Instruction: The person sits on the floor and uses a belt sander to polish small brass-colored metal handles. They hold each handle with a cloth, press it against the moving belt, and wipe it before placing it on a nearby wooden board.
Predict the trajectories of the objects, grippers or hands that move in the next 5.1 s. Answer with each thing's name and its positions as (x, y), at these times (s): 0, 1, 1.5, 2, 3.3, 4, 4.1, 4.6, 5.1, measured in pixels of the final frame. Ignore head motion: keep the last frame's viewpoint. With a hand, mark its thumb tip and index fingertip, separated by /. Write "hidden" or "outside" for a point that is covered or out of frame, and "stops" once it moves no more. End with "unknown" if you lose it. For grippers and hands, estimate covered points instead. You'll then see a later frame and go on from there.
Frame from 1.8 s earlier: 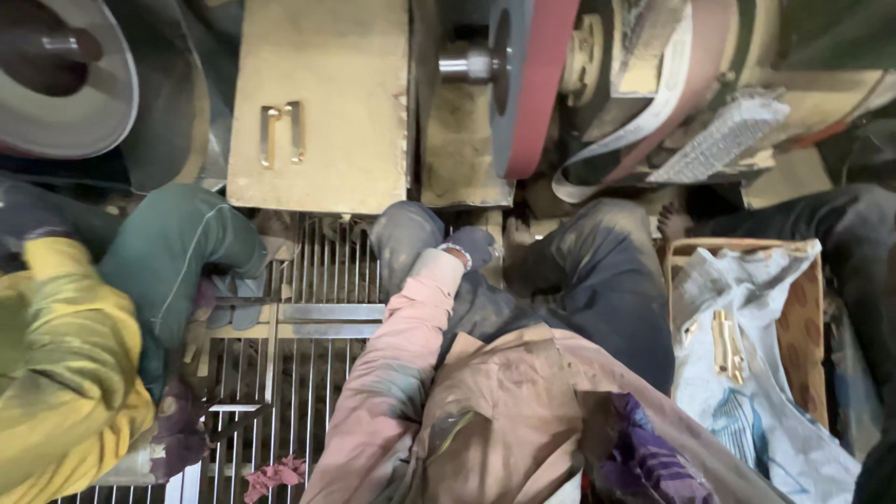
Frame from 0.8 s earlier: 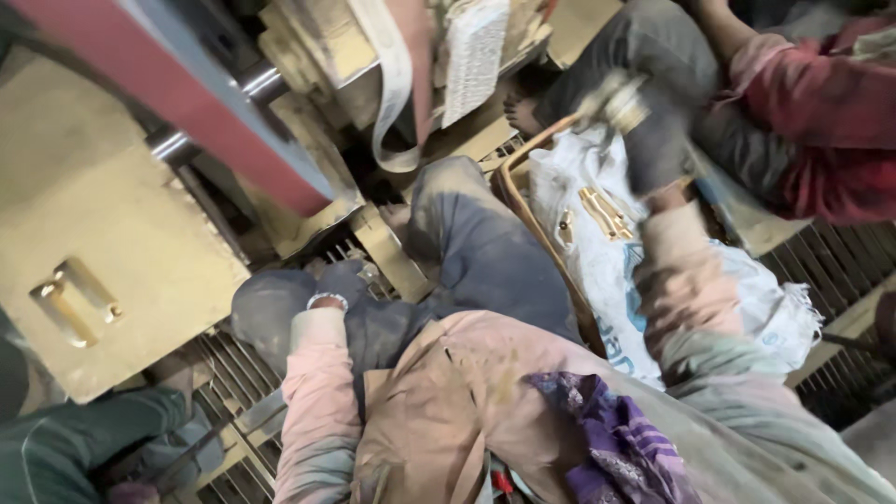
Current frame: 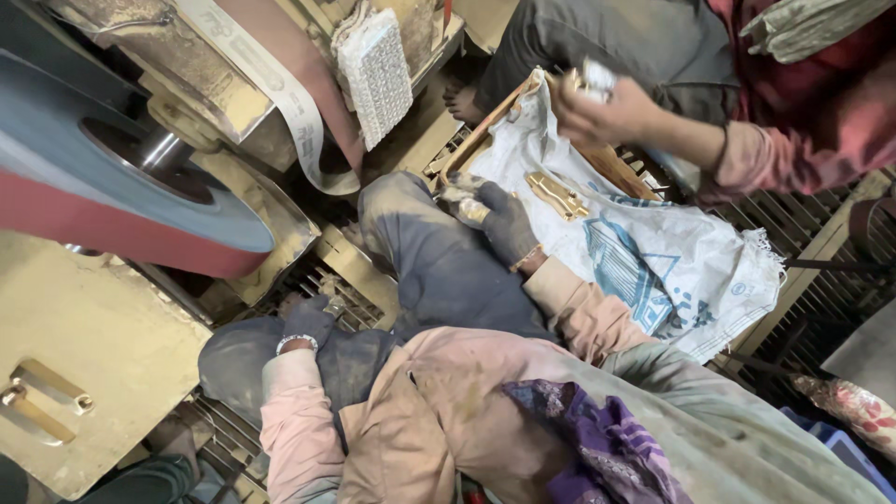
grey cloth rag: hidden hidden (484, 203) (484, 203) (511, 180) (500, 187) (457, 222) (320, 338) (302, 358)
left hand: (335, 306)/(329, 300) (334, 307)/(326, 301) (332, 309)/(326, 306) (336, 305)/(327, 304) (334, 304)/(325, 303) (332, 302)/(329, 293) (336, 302)/(336, 290) (314, 295)/(324, 270) (284, 313)/(288, 287)
right hand: (473, 209)/(475, 191) (517, 182)/(520, 160) (574, 177)/(589, 155) (524, 169)/(536, 148) (555, 163)/(549, 133) (604, 118)/(587, 88) (575, 133)/(554, 106) (288, 372)/(264, 346) (328, 371)/(311, 370)

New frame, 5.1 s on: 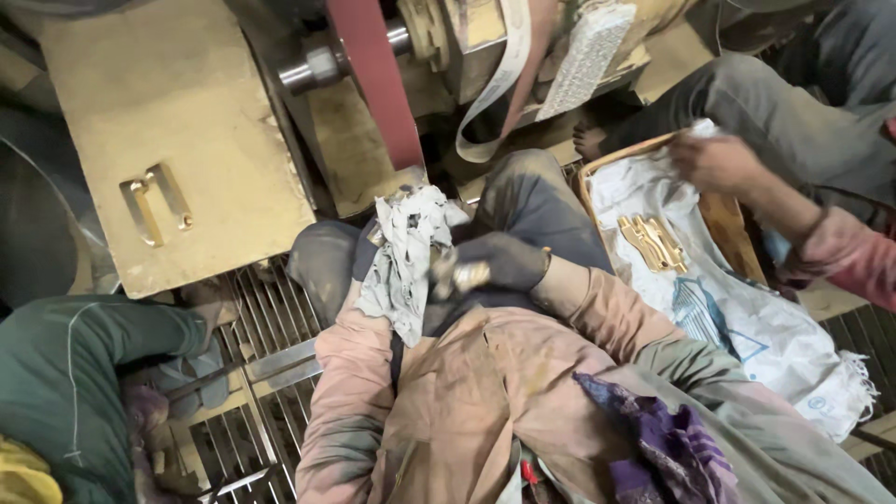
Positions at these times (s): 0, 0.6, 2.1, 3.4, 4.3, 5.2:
grey cloth rag: (406, 256) (413, 257) (424, 232) (463, 232) (445, 229) (435, 219)
left hand: (416, 210)/(428, 192) (400, 219)/(407, 198) (398, 215)/(412, 201) (429, 234)/(437, 227) (401, 214)/(405, 207) (401, 218)/(401, 204)
right hand: (444, 275)/(424, 267) (461, 209)/(461, 197) (453, 228)/(459, 195) (466, 198)/(448, 192) (458, 196)/(443, 176) (457, 192)/(445, 183)

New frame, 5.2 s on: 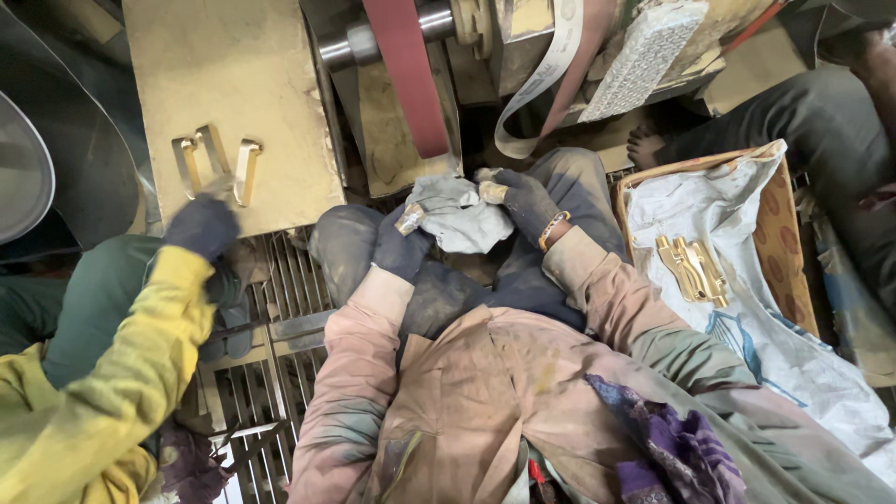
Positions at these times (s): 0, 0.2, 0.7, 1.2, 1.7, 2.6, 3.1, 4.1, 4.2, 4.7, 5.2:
grey cloth rag: (459, 214) (452, 215) (468, 235) (450, 221) (461, 219) (471, 240) (444, 243) (319, 296) (322, 295) (312, 305) (310, 297)
left hand: (426, 209)/(427, 195) (428, 208)/(429, 193) (445, 221)/(441, 201) (422, 212)/(430, 203) (422, 212)/(419, 201) (456, 225)/(447, 190) (446, 235)/(435, 208) (330, 284)/(303, 269) (337, 288)/(306, 269) (331, 299)/(294, 282) (329, 290)/(298, 275)
right hand: (484, 190)/(474, 179) (476, 205)/(464, 193) (478, 225)/(475, 204) (481, 195)/(491, 163) (470, 224)/(477, 198) (474, 230)/(466, 218) (474, 227)/(473, 198) (458, 236)/(463, 223) (457, 239)/(467, 226) stops

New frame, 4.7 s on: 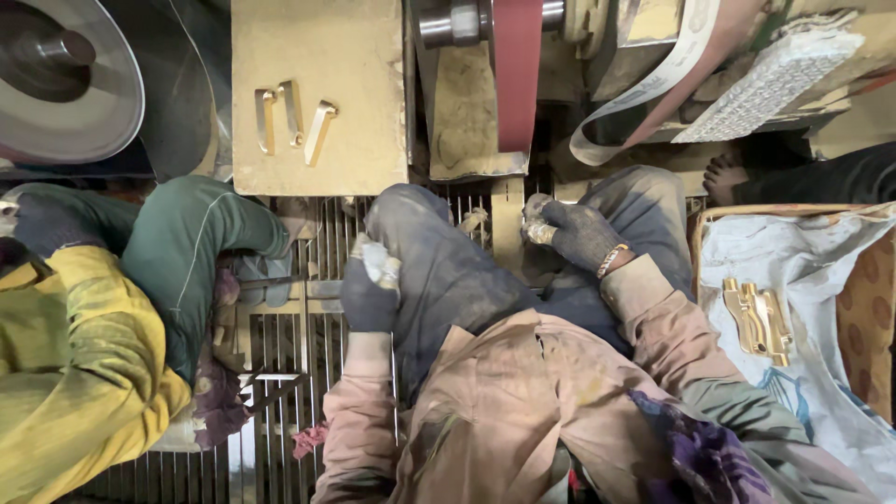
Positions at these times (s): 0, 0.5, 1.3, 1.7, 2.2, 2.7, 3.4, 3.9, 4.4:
grey cloth rag: (375, 262) (372, 254) (303, 164) (303, 169) (318, 147) (324, 173) (330, 178) (346, 256) (448, 277)
brass handle: (319, 132) (319, 132) (319, 132) (315, 141) (331, 141) (345, 152) (343, 155) (375, 218) (506, 261)
left hand: (393, 259)/(363, 236) (391, 251)/(366, 230) (308, 169)/(294, 156) (311, 172)/(301, 161) (319, 148)/(316, 138) (327, 177)/(320, 162) (334, 180)/(326, 168) (349, 243)/(350, 233) (458, 270)/(466, 258)
right hand: (529, 229)/(540, 218) (529, 228)/(542, 218) (528, 227)/(532, 216) (525, 228)/(532, 218) (527, 236)/(528, 221) (527, 239)/(530, 225) (525, 241)/(529, 229) (522, 243)/(527, 227) (532, 269)/(519, 230)

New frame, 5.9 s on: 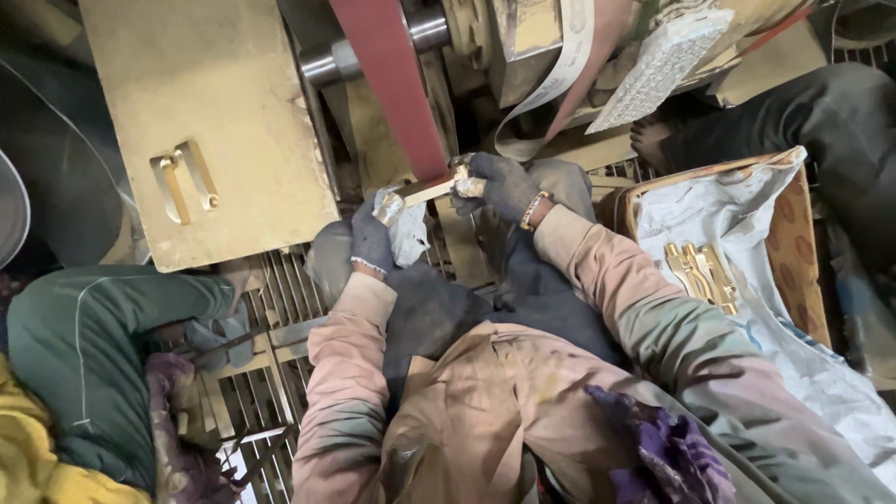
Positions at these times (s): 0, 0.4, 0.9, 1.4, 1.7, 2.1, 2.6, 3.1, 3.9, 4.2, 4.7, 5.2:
grey cloth rag: (405, 230) (403, 230) (404, 227) (419, 301) (425, 333) (427, 332) (430, 281) (441, 221) (419, 222) (430, 216) (420, 225) (429, 216)
brass handle: (428, 192) (419, 190) (419, 192) (445, 249) (458, 285) (465, 295) (468, 242) (461, 188) (428, 188) (441, 181) (425, 191) (436, 183)
left hand: (394, 202)/(397, 189) (387, 199)/(392, 196) (389, 199)/(394, 197) (403, 265)/(414, 246) (423, 310)/(422, 281) (417, 309)/(422, 282) (433, 258)/(434, 238) (426, 193)/(436, 190) (404, 197)/(410, 189) (274, 222)/(276, 220) (230, 259)/(232, 258) (412, 202)/(417, 196)
right hand: (461, 183)/(452, 169) (454, 182)/(449, 180) (449, 181)/(444, 179) (482, 234)/(466, 207) (500, 276)/(479, 242) (498, 309)/(482, 265) (495, 260)/(496, 230) (487, 194)/(497, 179) (456, 183)/(464, 171) (455, 175)/(461, 165) (459, 186)/(466, 186) (454, 179)/(466, 173)

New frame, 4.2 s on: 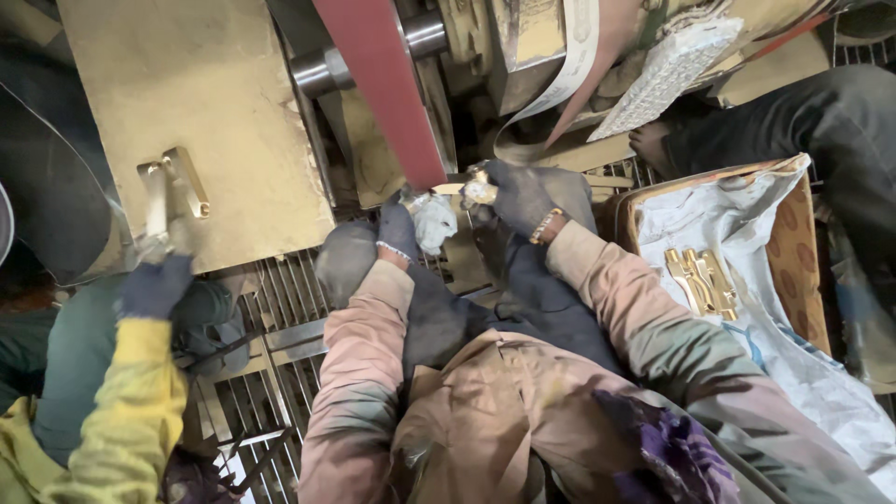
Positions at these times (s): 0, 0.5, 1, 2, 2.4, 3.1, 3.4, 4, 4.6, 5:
grey cloth rag: (433, 221) (422, 230) (433, 223) (432, 228) (436, 222) (430, 222) (433, 245) (431, 279) (431, 277) (434, 269)
brass handle: (447, 189) (429, 198) (442, 191) (440, 196) (445, 188) (436, 191) (455, 212) (468, 238) (464, 242) (454, 242)
left hand: (275, 226)/(276, 223) (228, 263)/(230, 262) (416, 209)/(421, 203) (417, 204)/(418, 195) (422, 200)/(422, 188) (409, 197)/(415, 183) (419, 220)/(426, 203) (431, 255)/(432, 230) (436, 257)/(434, 233) (442, 248)/(439, 227)
right hand: (463, 186)/(469, 175) (467, 195)/(473, 196) (462, 190)/(473, 183) (471, 192)/(472, 196) (469, 182)/(467, 184) (468, 188)/(466, 188) (483, 214)/(485, 215) (503, 265)/(488, 225) (493, 263)/(490, 235) (473, 276)/(471, 250)

